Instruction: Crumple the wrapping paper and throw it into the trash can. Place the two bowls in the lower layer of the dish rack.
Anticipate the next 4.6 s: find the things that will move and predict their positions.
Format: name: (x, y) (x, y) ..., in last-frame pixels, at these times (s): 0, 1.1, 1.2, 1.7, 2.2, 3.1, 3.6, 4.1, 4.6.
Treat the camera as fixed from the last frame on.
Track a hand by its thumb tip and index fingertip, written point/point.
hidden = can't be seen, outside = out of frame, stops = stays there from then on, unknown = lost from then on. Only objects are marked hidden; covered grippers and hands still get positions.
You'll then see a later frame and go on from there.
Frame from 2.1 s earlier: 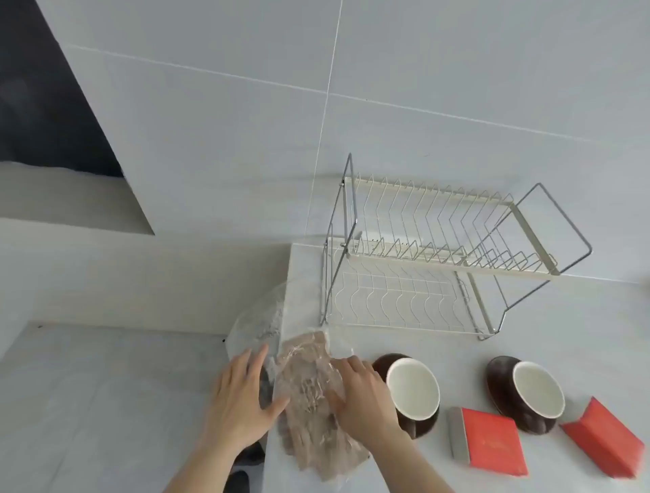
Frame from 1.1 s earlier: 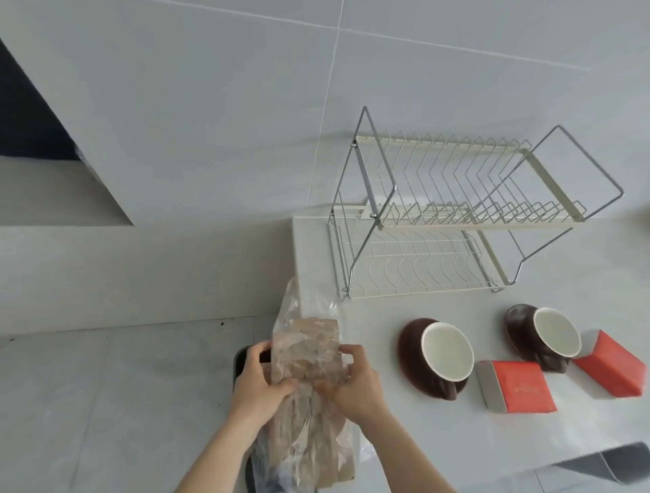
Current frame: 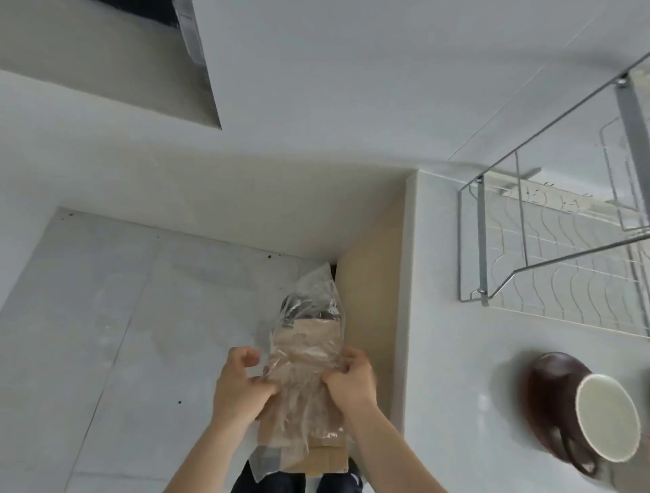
brown wrapping paper with clear plastic: (305, 381) (312, 349) (312, 348) (305, 328) (305, 328) (305, 328) hidden hidden hidden
left hand: (274, 389)/(260, 358) (294, 349)/(289, 346) (300, 349)/(294, 344) (302, 343)/(294, 324) (291, 317)/(279, 297) (447, 271)/(421, 205) (644, 386)/(531, 288) (630, 409)/(569, 345) (599, 412)/(532, 368)
right hand: (328, 373)/(341, 352) (313, 344)/(320, 340) (312, 340)/(321, 334) (305, 342)/(315, 317) (306, 321)/(321, 291) (484, 291)/(516, 230) (607, 374)/(622, 316) outside (642, 432)/(628, 425)

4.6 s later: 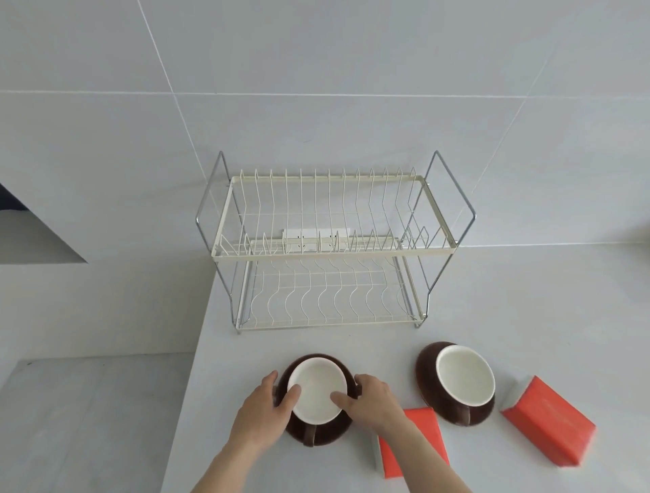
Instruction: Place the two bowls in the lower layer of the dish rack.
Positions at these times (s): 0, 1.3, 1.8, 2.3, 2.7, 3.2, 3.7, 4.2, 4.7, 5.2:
brown and white cup with saucer: (316, 396) (308, 282) (301, 268) (295, 256) stops
left hand: (298, 385)/(275, 370) (286, 273)/(283, 295) unknown
right hand: (333, 393)/(348, 395) (329, 272)/(335, 285) unknown

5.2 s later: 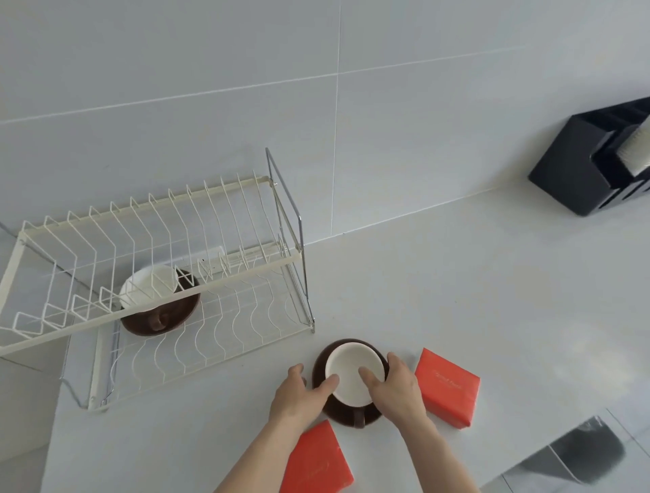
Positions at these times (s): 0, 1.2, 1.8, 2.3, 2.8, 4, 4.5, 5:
brown and white cup with saucer: (352, 380) (252, 349) (241, 292) (240, 281) (239, 271) stops
left hand: (335, 373)/(300, 361) (221, 353)/(225, 357) (218, 291)/(216, 306) unknown
right hand: (365, 367)/(385, 360) (269, 331)/(281, 345) (256, 272)/(261, 282) unknown

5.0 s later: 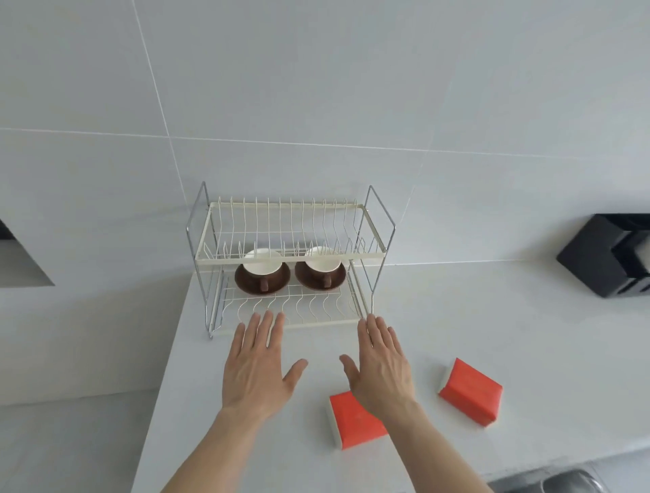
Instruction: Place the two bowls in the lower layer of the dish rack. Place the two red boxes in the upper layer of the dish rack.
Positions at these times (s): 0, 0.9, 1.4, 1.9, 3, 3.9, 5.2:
red box: (356, 418) (356, 418) (356, 418) (359, 378) (269, 185) (266, 229) (268, 228)
red box: (471, 391) (471, 391) (471, 391) (455, 359) (351, 179) (321, 224) (321, 225)
left hand: (303, 357)/(277, 313) (413, 411)/(392, 351) (392, 434)/(372, 363) (391, 392)/(379, 344) (290, 197)/(285, 149) (279, 237)/(279, 199) (270, 234)/(271, 206)
right hand: (344, 353)/(363, 319) (458, 392)/(480, 356) (454, 395)/(475, 356) (450, 372)/(461, 331) (344, 198)/(348, 150) (316, 233)/(314, 198) (321, 234)/(317, 212)

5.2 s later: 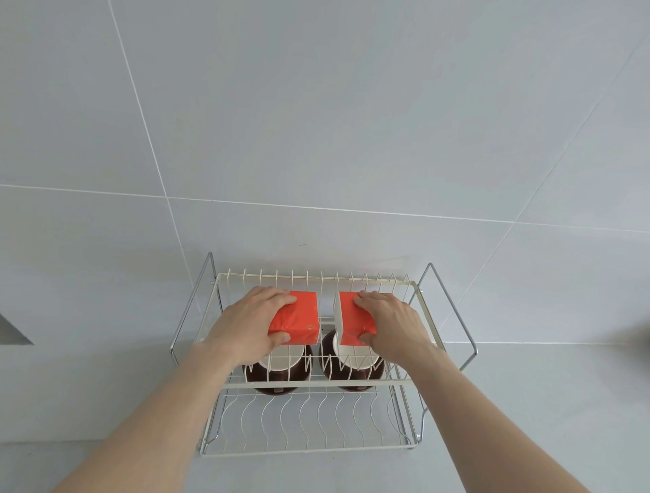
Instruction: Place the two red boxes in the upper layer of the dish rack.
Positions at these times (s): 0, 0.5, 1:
red box: (289, 318) (289, 319) (298, 340)
red box: (362, 319) (365, 320) (389, 340)
left hand: (292, 331)/(295, 289) (298, 328)/(296, 283) (331, 339)/(292, 267)
right hand: (362, 334)/(358, 299) (351, 332)/(360, 290) (399, 335)/(423, 282)

